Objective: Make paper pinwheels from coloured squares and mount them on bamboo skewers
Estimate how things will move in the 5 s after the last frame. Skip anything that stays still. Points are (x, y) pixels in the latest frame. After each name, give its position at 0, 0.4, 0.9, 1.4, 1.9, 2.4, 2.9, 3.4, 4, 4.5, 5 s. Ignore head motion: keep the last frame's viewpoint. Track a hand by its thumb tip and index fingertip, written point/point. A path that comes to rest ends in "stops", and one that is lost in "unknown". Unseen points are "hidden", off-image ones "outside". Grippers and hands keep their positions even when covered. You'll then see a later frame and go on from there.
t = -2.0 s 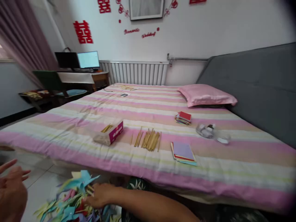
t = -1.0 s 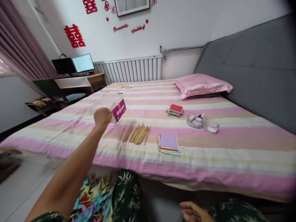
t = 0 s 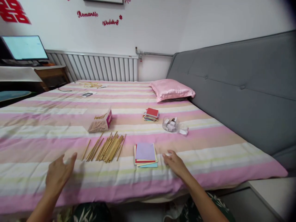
left hand: (76, 155)/(70, 154) (94, 149)/(84, 150) (92, 150)/(85, 150) (92, 151)/(86, 150) (96, 151)/(89, 148) (110, 141)/(96, 146) (120, 148)/(110, 142) (120, 142)/(111, 138) (123, 100)/(127, 123) (122, 104)/(125, 122) (119, 116)/(124, 123)
right hand: (164, 154)/(167, 151) (153, 151)/(156, 149) (175, 120)/(173, 118) (173, 123)/(172, 124) (169, 120)/(167, 121) (152, 145)/(156, 140) (148, 151)/(148, 142) (152, 147)/(152, 141) (161, 99)/(159, 119) (157, 103)/(157, 119) (154, 110)/(152, 121)

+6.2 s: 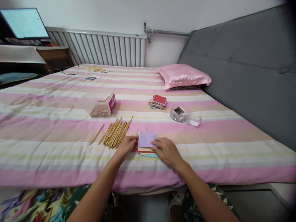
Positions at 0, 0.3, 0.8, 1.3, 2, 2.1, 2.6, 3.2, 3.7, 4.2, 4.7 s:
purple paper square: (148, 139) (153, 134) (162, 125) (171, 122) (182, 114) (163, 125) (144, 139) (142, 137) stops
stack of large pastel paper squares: (148, 147) (150, 145) (150, 142) (143, 133) (170, 128) stops
small dark and white packet: (179, 111) (179, 111) (179, 111) (179, 111) (179, 111) (179, 111) (179, 111) (177, 109) (178, 110) (181, 106) (185, 102)
left hand: (137, 143)/(142, 142) (140, 140)/(142, 142) (150, 145)/(148, 138) (142, 136)/(139, 130) (166, 125)/(161, 123) (151, 118)/(154, 124) (145, 135)/(143, 135) (142, 132)/(141, 132) stops
right hand: (153, 146)/(151, 143) (159, 139)/(158, 144) (167, 131)/(165, 132) (178, 127)/(178, 126) (189, 123)/(186, 121) (174, 128)/(171, 126) (157, 141)/(156, 129) (180, 114)/(176, 111) (178, 114)/(179, 113) unknown

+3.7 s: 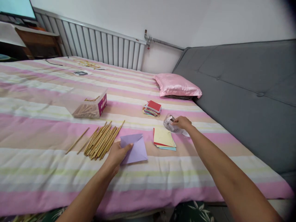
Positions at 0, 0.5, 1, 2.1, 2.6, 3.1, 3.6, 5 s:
small dark and white packet: (172, 120) (176, 116) (181, 112) (189, 112) (202, 118) (201, 121) (200, 125) (202, 129)
left hand: (135, 144)/(133, 144) (136, 143)/(134, 144) (137, 144)/(134, 144) (137, 143)/(134, 144) (137, 142)/(134, 143) (137, 142)/(134, 143) (137, 142)/(133, 143) (132, 138)/(132, 138)

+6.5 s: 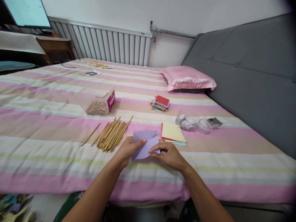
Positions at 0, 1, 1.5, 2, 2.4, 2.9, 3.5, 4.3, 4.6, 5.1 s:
left hand: (149, 140)/(149, 142) (150, 142)/(151, 142) (152, 145)/(153, 145) (153, 142)/(153, 143) (152, 141)/(153, 145) (154, 144)/(152, 146) (153, 142)/(151, 142) (154, 146)/(152, 145) stops
right hand: (151, 155)/(148, 154) (160, 138)/(164, 135) (163, 140)/(161, 139) (162, 143)/(159, 143) (159, 145)/(154, 145) (157, 146)/(152, 145) (157, 139)/(154, 142) (156, 142)/(154, 141) (155, 143)/(155, 142) (156, 142)/(156, 139)

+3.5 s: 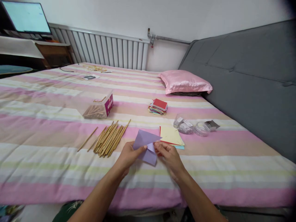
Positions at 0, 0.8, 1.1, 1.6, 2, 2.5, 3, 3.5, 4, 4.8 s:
purple paper square: (148, 146) (149, 147) (148, 148) (148, 149) (153, 157) (152, 160) (150, 158) (151, 159) (151, 159) (149, 157)
left hand: (151, 146)/(149, 147) (152, 150)/(151, 149) (152, 150)/(150, 150) (150, 149)/(149, 150) (156, 158)/(152, 161) (155, 158)/(154, 159) (154, 156)/(153, 156) (152, 156)/(152, 158) (154, 156)/(152, 158) (150, 157)/(149, 157)
right hand: (155, 143)/(152, 146) (154, 147)/(153, 145) (153, 147)/(153, 146) (154, 146)/(154, 143) (159, 144)/(157, 139) (159, 148)/(154, 149) (159, 151)/(152, 152) (161, 150)/(152, 153) (160, 151)/(153, 155) (162, 155)/(155, 150)

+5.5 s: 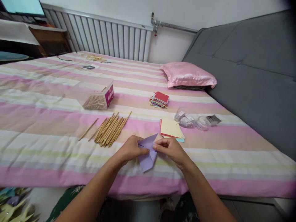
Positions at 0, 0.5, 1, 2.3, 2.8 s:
purple paper square: (148, 152) (149, 146) (150, 137) (152, 154) (152, 153)
left hand: (149, 151)/(147, 152) (152, 146)/(150, 140) (153, 140)/(152, 143) (152, 153)/(148, 155) (151, 151)/(151, 152)
right hand: (153, 147)/(152, 148) (152, 146)/(154, 144) (153, 140)/(154, 139) (156, 142)/(155, 141) (158, 143)/(153, 144)

